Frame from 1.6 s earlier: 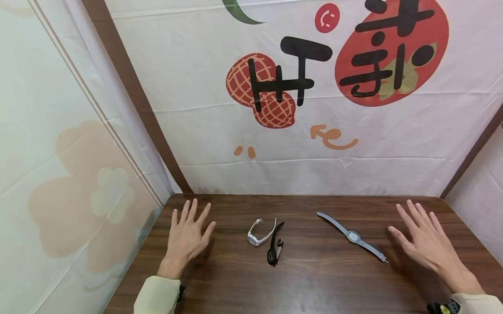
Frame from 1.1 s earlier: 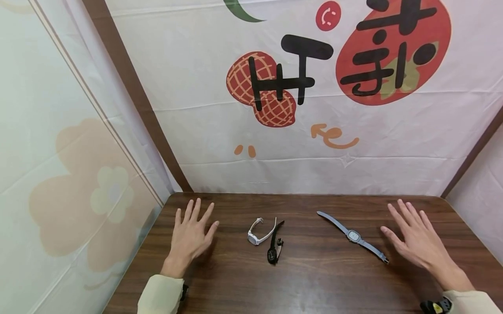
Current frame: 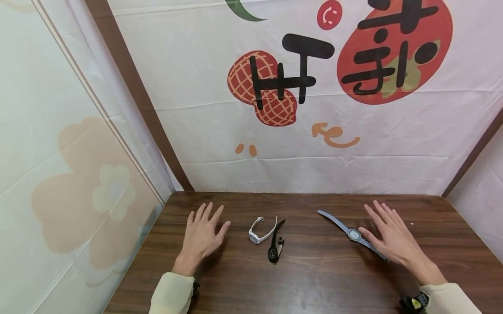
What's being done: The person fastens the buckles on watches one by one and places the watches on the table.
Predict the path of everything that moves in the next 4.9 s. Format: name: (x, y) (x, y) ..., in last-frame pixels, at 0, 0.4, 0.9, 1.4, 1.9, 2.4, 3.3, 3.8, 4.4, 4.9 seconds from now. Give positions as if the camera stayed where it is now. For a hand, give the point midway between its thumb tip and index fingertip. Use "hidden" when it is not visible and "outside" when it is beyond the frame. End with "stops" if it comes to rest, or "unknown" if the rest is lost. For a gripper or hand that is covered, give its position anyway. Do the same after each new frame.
left hand: (215, 214) (220, 215) (227, 217) (240, 220) (255, 223) (263, 223) (266, 231) (263, 228) (266, 227) (262, 222)
right hand: (352, 217) (339, 219) (324, 223) (312, 228) (304, 228) (295, 234) (278, 239) (277, 240) (278, 236) (279, 232)

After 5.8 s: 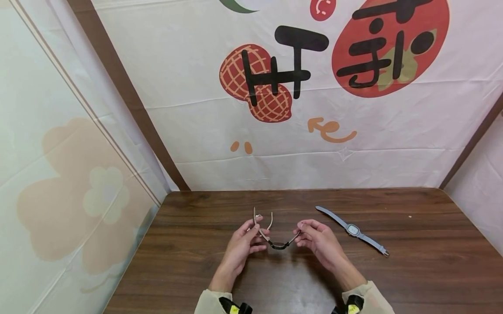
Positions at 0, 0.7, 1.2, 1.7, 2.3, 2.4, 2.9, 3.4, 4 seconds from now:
black wristwatch: (279, 246) (282, 245) (282, 246) (283, 246) (282, 244) (283, 244) (285, 245) (285, 246) (290, 247)
left hand: (252, 221) (256, 221) (258, 221) (264, 220) (265, 218) (266, 219) (274, 223) (278, 225) (278, 224)
right hand: (287, 224) (287, 220) (289, 221) (287, 216) (286, 217) (286, 215) stops

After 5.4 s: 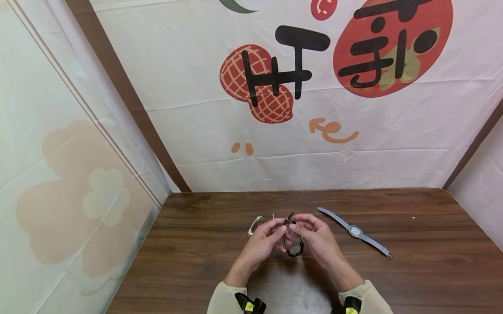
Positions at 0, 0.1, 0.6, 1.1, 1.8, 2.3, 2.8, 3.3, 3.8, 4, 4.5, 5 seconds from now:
left hand: (280, 224) (279, 225) (280, 227) (280, 225) (278, 225) (277, 228) (274, 224) (269, 220) stops
right hand: (281, 222) (281, 223) (281, 224) (280, 224) (277, 228) (275, 232) (273, 235) (271, 238) (272, 234) stops

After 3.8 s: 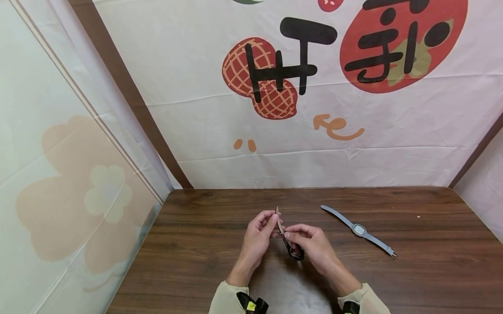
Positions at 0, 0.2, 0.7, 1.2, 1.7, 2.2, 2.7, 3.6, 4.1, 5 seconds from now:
left hand: (269, 215) (269, 215) (270, 215) (271, 215) (273, 217) (277, 221) (276, 220) (274, 221) (274, 222) (275, 228)

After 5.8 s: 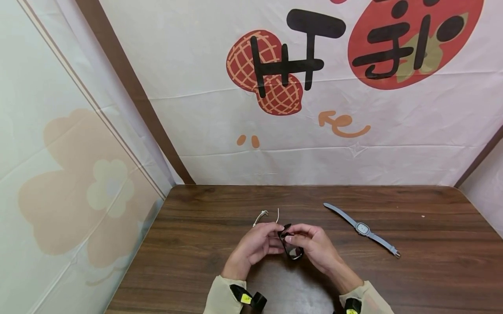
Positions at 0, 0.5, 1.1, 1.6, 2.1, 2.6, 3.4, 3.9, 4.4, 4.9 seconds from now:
left hand: (275, 231) (272, 234) (270, 235) (270, 235) (269, 231) (269, 226) (269, 223) (271, 225) stops

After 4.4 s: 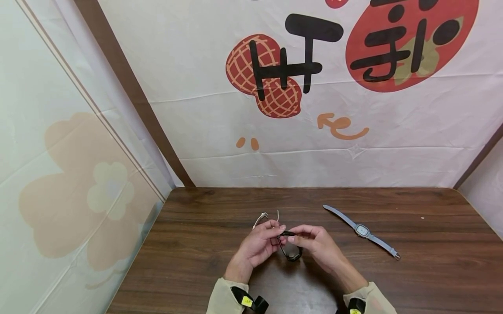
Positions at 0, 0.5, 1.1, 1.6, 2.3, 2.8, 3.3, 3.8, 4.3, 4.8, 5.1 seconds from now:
black wristwatch: (293, 252) (292, 251) (290, 252) (292, 250) (288, 250) (283, 253) (278, 259) (276, 265) (275, 268) stops
left hand: (272, 228) (273, 225) (275, 228) (277, 229) (274, 230) (270, 232) (265, 237) (265, 243) (263, 247) stops
right hand: (277, 236) (278, 235) (279, 235) (282, 230) (281, 232) (278, 237) (274, 244) (273, 249) (271, 252) stops

